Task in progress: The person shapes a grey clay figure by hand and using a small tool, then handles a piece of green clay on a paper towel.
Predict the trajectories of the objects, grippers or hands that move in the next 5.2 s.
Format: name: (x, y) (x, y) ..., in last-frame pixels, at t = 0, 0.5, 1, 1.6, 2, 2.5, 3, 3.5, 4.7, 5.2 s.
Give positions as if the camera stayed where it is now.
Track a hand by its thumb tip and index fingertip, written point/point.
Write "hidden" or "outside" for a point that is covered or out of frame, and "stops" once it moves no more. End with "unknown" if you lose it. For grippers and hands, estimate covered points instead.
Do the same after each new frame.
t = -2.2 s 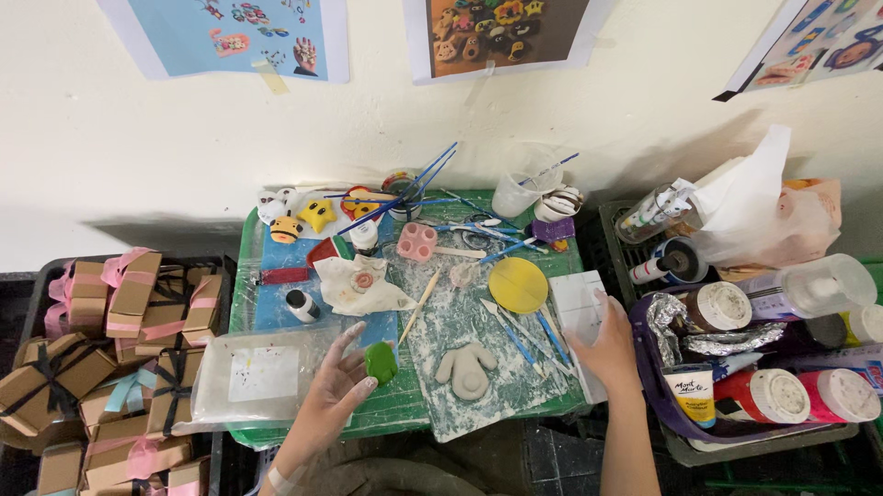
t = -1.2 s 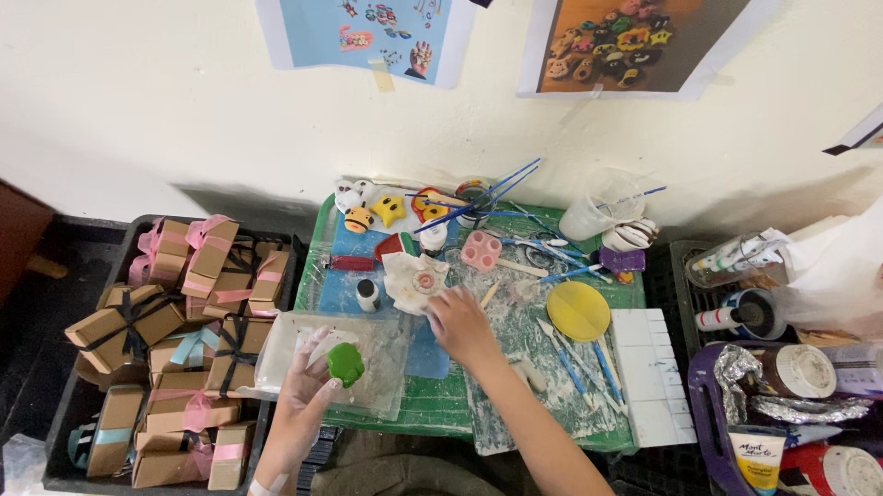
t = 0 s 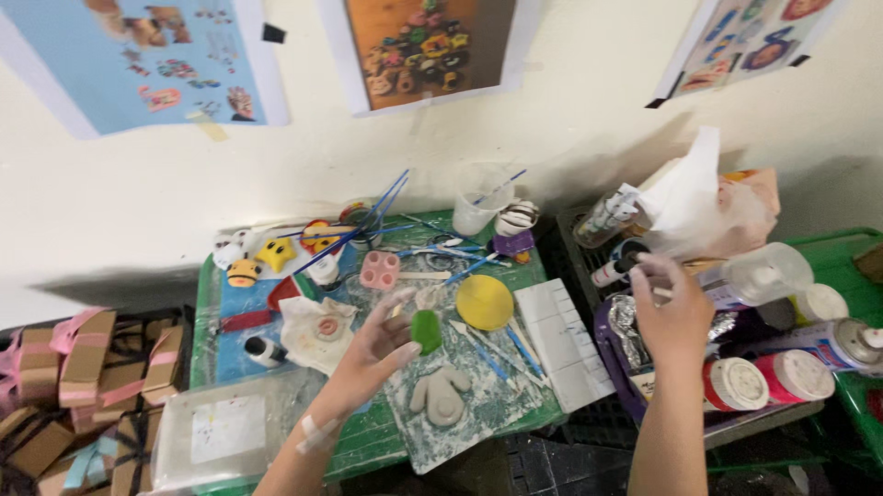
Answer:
green clay piece: (426, 331) (627, 257) (676, 246) (684, 240) (687, 241) (656, 246) (657, 258) (607, 258) (596, 264) (592, 266)
white paper towel sheet: hidden hidden hidden hidden hidden (673, 202) (673, 187) (604, 192) (574, 211) (565, 221)
bunch of white paper towels: (686, 196) (684, 205) (702, 203) (737, 194) (730, 193) (754, 181) (787, 184) (741, 179) (668, 195) (663, 202)
left hand: (411, 350)/(407, 291) (620, 255)/(627, 237) (668, 241)/(667, 223) (682, 236)/(655, 210) (680, 241)/(669, 216) (649, 245)/(639, 221) (653, 258)/(637, 227) (599, 261)/(601, 244) (589, 269)/(592, 251) (587, 269)/(581, 256)
right hand: (637, 275)/(646, 260) (667, 225)/(682, 224) (702, 220)/(711, 221) (808, 177)/(817, 178) (787, 184)/(804, 181) (692, 178)/(704, 178) (743, 153)/(743, 155) (676, 198)/(669, 191) (698, 201)/(702, 196) (659, 236)/(665, 233)

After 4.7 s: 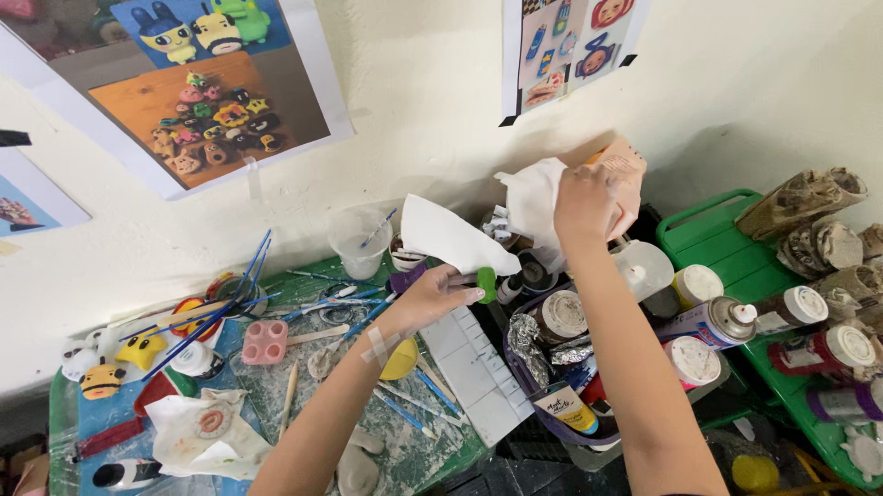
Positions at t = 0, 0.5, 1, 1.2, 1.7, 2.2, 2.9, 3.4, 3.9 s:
green clay piece: (486, 285) (482, 288) (424, 323) (367, 407) outside outside outside outside outside
white paper towel sheet: (453, 237) (446, 249) (400, 278) (342, 340) (287, 449) outside outside outside outside
bunch of white paper towels: (541, 200) (543, 203) (528, 221) stops
left hand: (477, 294)/(482, 271) (475, 296)/(473, 278) (409, 340)/(421, 305) (347, 426)/(368, 378) outside outside outside outside outside
right hand: (577, 195)/(580, 188) (555, 232)/(560, 227) (519, 236)/(524, 219) (404, 343)/(392, 322) (328, 470)/(323, 455) outside/(311, 492) outside/(296, 492) outside outside

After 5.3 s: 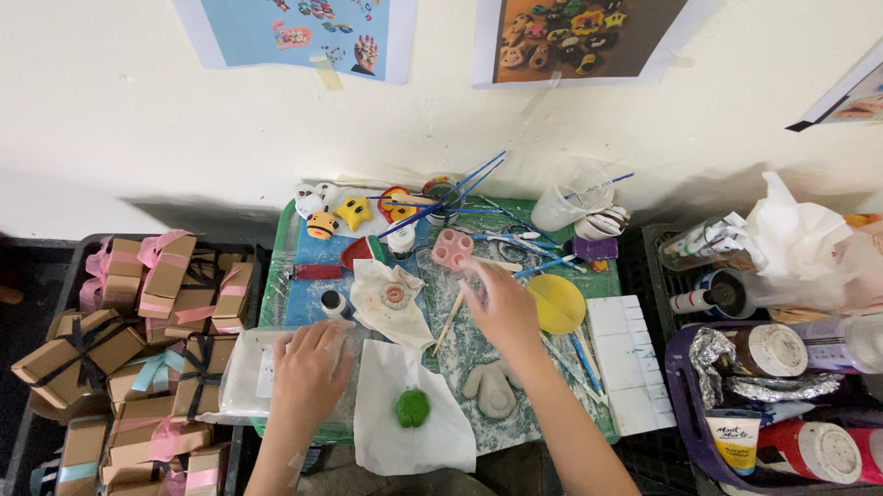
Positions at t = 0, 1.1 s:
dark blue paintbrush: (414, 218) (510, 202)
left hand: (346, 347)/(341, 331) (379, 350)/(379, 324)
right hand: (463, 285)/(466, 265) (514, 197)/(520, 199)

